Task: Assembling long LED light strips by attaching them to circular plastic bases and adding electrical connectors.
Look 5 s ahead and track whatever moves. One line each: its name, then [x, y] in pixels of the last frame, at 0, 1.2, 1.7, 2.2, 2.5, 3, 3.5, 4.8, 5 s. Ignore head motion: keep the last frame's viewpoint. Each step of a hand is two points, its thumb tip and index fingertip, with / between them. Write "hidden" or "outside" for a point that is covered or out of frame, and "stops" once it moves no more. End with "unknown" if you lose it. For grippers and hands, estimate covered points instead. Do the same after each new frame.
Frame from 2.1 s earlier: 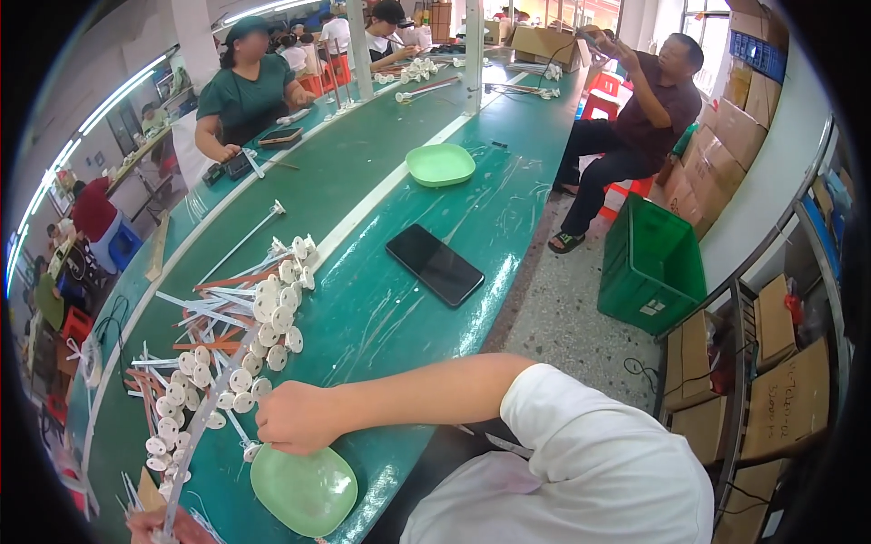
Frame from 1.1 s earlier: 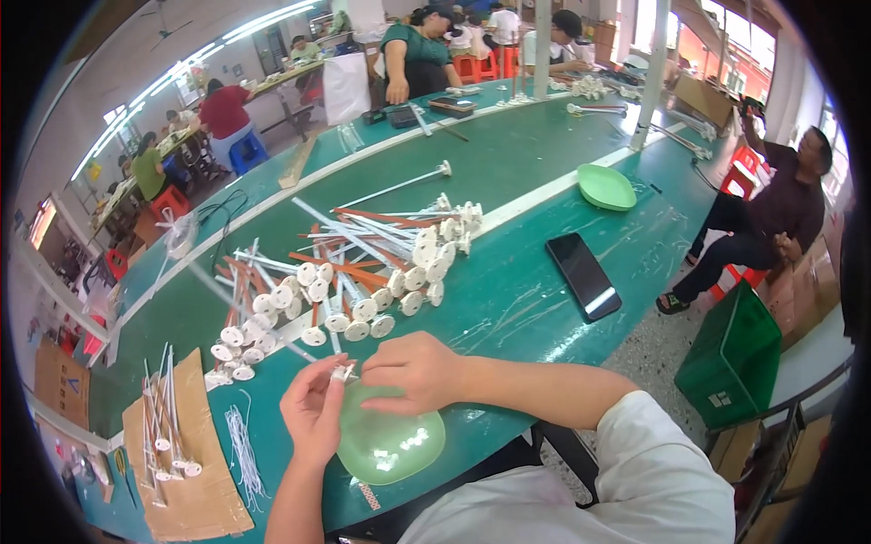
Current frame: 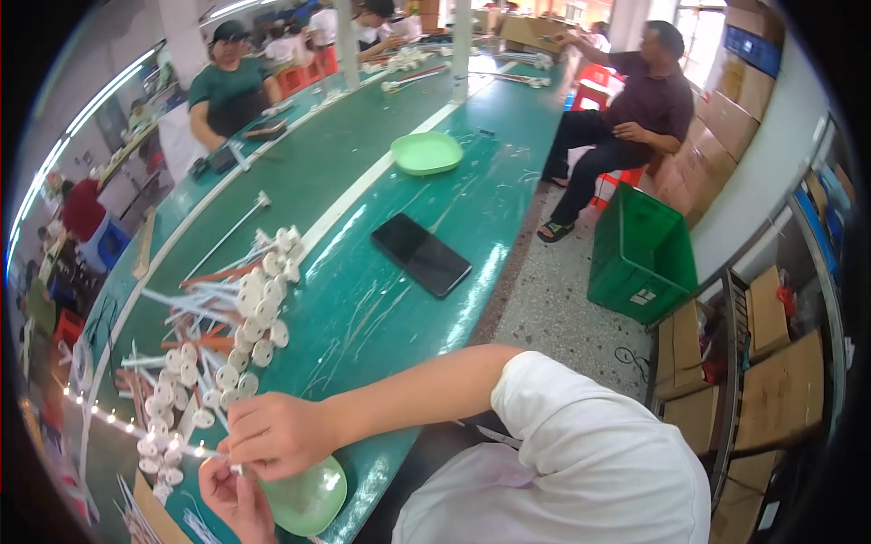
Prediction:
LED strip with round white base: [152, 437] [151, 439] [158, 452] [150, 448] [143, 444] [140, 449] [137, 444] [146, 458] [157, 464]
left hand: [240, 479]/[218, 454] [235, 444]/[226, 429] [260, 450]/[248, 435] [250, 443]/[247, 434] [259, 445]/[258, 432] [254, 447]/[256, 438] [257, 446]/[254, 439] [262, 451]/[260, 448] [256, 452]/[257, 452]
right hand: [254, 463]/[239, 458] [335, 476]/[322, 471] [256, 437]/[253, 435] [261, 432]/[255, 428] [260, 430]/[245, 433] [265, 443]/[243, 442] [261, 446]/[237, 438] [265, 439]/[262, 432] [264, 443]/[264, 438]

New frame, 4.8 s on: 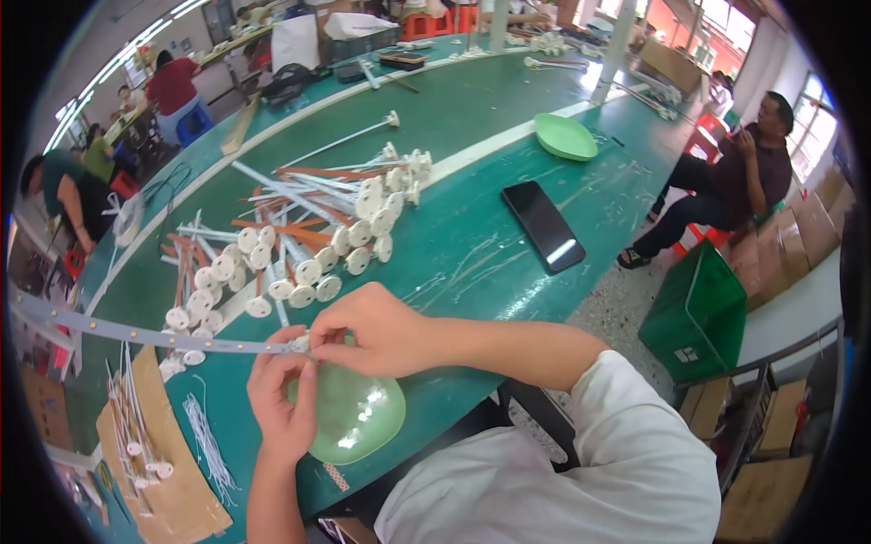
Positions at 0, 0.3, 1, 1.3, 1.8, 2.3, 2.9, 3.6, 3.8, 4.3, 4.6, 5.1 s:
LED strip with round white base: [170, 340] [182, 349] [196, 356] [205, 380] [204, 399] [232, 378] [204, 396] [201, 398] [198, 400] [212, 392] [201, 393] [223, 386]
left hand: [309, 367]/[309, 363] [302, 366]/[304, 366] [270, 369]/[243, 334] [275, 375]/[245, 337] [274, 373]/[249, 340] [263, 362]/[246, 336] [269, 365]/[249, 334] [282, 374]/[256, 340] [274, 373]/[250, 341] [274, 364]/[251, 332] [288, 368]/[264, 336] [315, 381]/[285, 340]
right hand: [324, 354]/[322, 346] [320, 358]/[321, 353] [306, 352]/[308, 346] [305, 356]/[308, 347] [306, 362]/[304, 351] [298, 360]/[304, 354] [308, 363]/[306, 354] [311, 359]/[313, 355] [305, 366]/[306, 360] [310, 359]/[314, 354] [313, 366]/[313, 357] [320, 359]/[317, 356]

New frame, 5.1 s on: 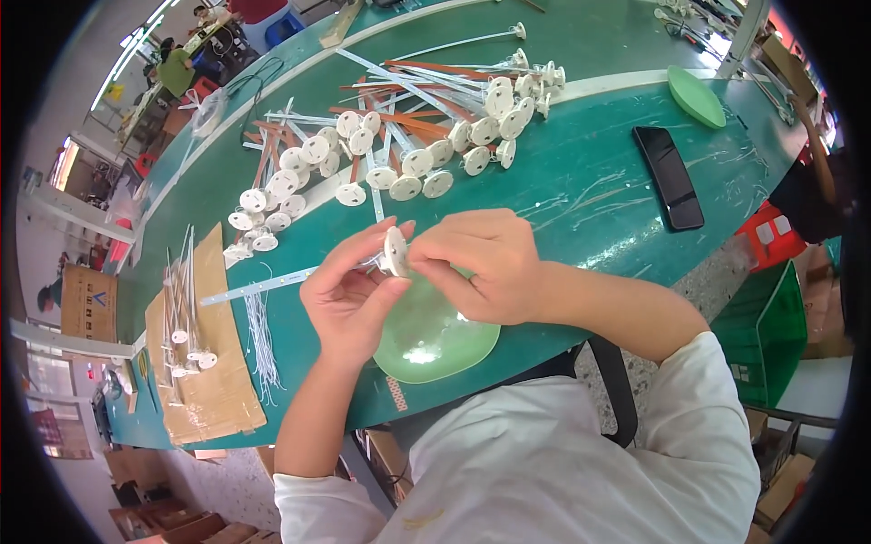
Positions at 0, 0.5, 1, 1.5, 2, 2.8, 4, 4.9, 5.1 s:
LED strip with round white base: [297, 277] [247, 249] [169, 302] hidden hidden hidden hidden hidden hidden
LED strip with round white base: hidden hidden hidden hidden hidden [420, 61] [324, 192] [231, 235] [242, 230]
left hand: [407, 286]/[383, 233] [387, 273]/[386, 233] [186, 350]/[186, 341] [310, 241]/[308, 252] [306, 237]/[309, 261] [450, 232]/[429, 200] [378, 298]/[401, 239] [361, 268]/[335, 221] [378, 277]/[354, 230]
right hand: [421, 261]/[421, 257] [425, 257]/[409, 242] [432, 256]/[428, 249] [442, 238]/[437, 220] [475, 85]/[484, 75] [458, 179]/[477, 174] [422, 261]/[406, 253] [445, 330]/[432, 320] [442, 329]/[433, 322]

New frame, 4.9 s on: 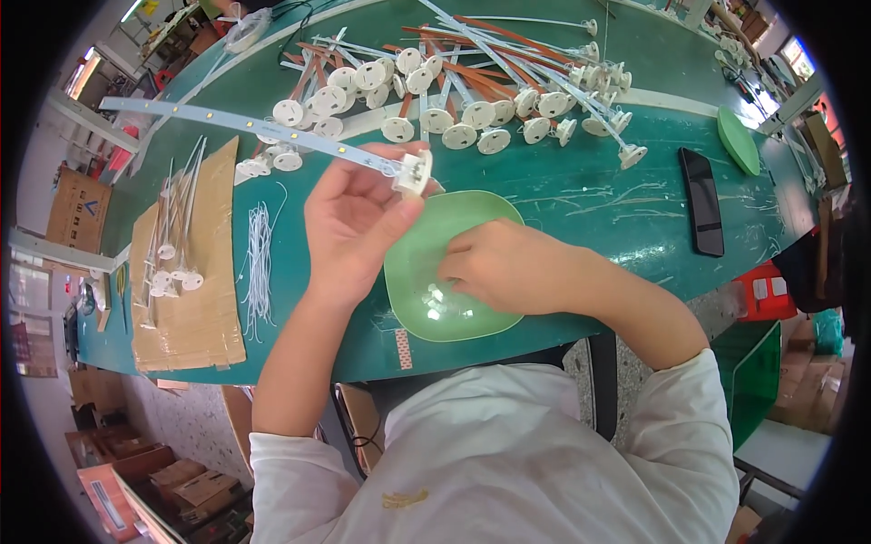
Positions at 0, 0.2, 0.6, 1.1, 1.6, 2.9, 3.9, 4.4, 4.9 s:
LED strip with round white base: [272, 132] [286, 131] [287, 130] [285, 137] [293, 133] [310, 202] [292, 192] [292, 204] [294, 210]
left hand: [414, 203]/[396, 146] [428, 217]/[413, 161] [429, 224]/[418, 169] [427, 229]/[412, 175] [432, 228]/[413, 172] [430, 244]/[400, 191] [433, 250]/[403, 196] [439, 242]/[404, 194] [435, 241]/[397, 196]
right hand: [468, 293]/[457, 280] [466, 291]/[457, 282] [473, 324]/[456, 309] [460, 292]/[463, 290] [452, 264]/[450, 253] [466, 221]/[469, 209] [461, 236]/[463, 217] [457, 227]/[458, 217] [455, 226]/[457, 210]

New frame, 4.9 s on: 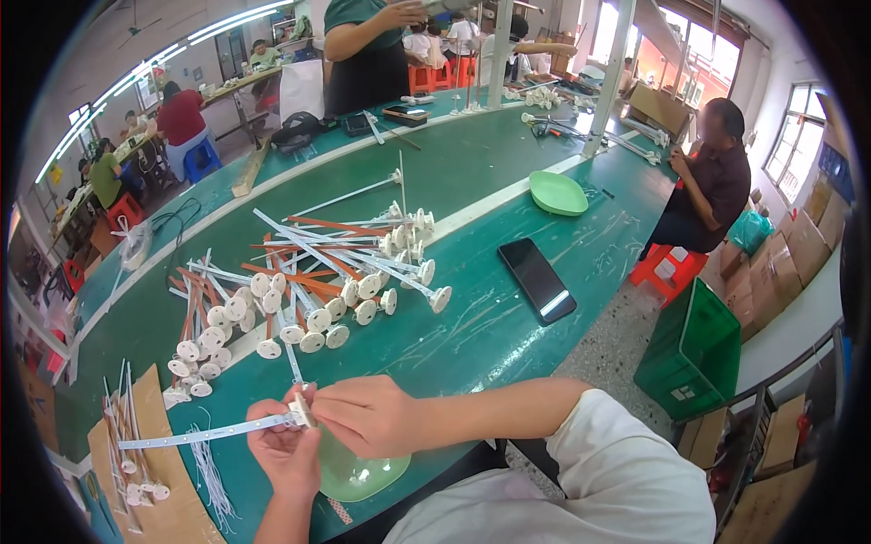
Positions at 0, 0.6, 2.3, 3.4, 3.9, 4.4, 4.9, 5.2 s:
LED strip with round white base: [218, 432] [221, 431] [236, 423] [223, 430] [222, 439] [241, 421] stops
left hand: [319, 429]/[282, 404] [318, 429]/[281, 408] [302, 422]/[284, 406] [276, 428]/[255, 396] [281, 431]/[253, 401] [291, 417]/[281, 404] stops
right hand: [324, 416]/[317, 407] [326, 420]/[317, 408] [322, 408]/[317, 403] [316, 429]/[320, 417] [315, 437]/[307, 419] [318, 408]/[312, 401] stops

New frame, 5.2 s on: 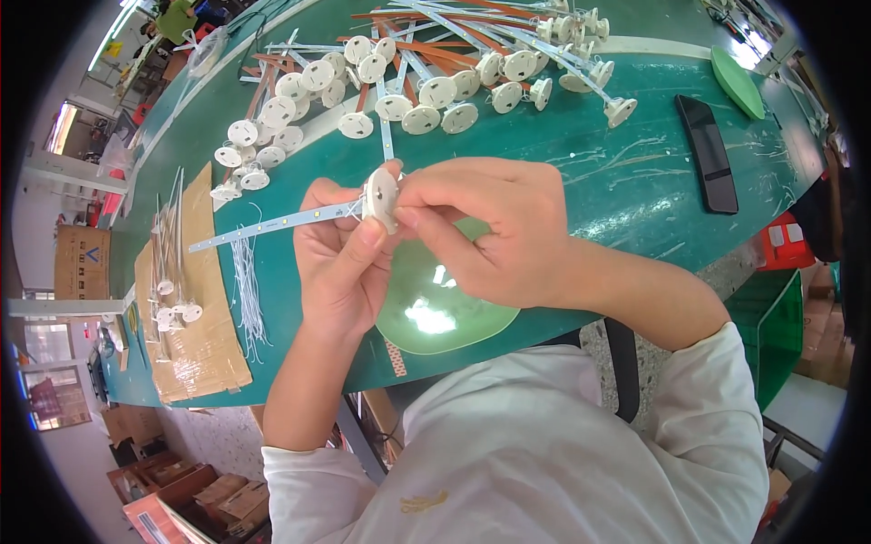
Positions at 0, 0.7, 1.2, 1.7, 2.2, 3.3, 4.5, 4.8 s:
LED strip with round white base: [288, 220] [298, 229] [258, 220] [151, 285] hidden hidden hidden hidden
LED strip with round white base: [385, 132] [385, 132] [385, 132] [385, 132] [385, 132] [272, 488] [332, 342] [308, 349]
light green plastic dish: [446, 290] [446, 290] [446, 290] [446, 290] [446, 290] [438, 234] [416, 329] [416, 329]
left hand: [369, 222]/[353, 197] [360, 236]/[340, 204] [378, 234]/[335, 194] [168, 314]/[160, 316] [283, 207]/[270, 229] [239, 491]/[260, 443] [429, 418]/[421, 399] [418, 392]/[401, 384]
right hand: [415, 208]/[406, 198] [411, 219]/[408, 217] [405, 224]/[389, 210] [430, 194]/[434, 180] [576, 82]/[575, 56] [478, 231]/[475, 196] [445, 414]/[440, 413] [454, 381]/[447, 369]

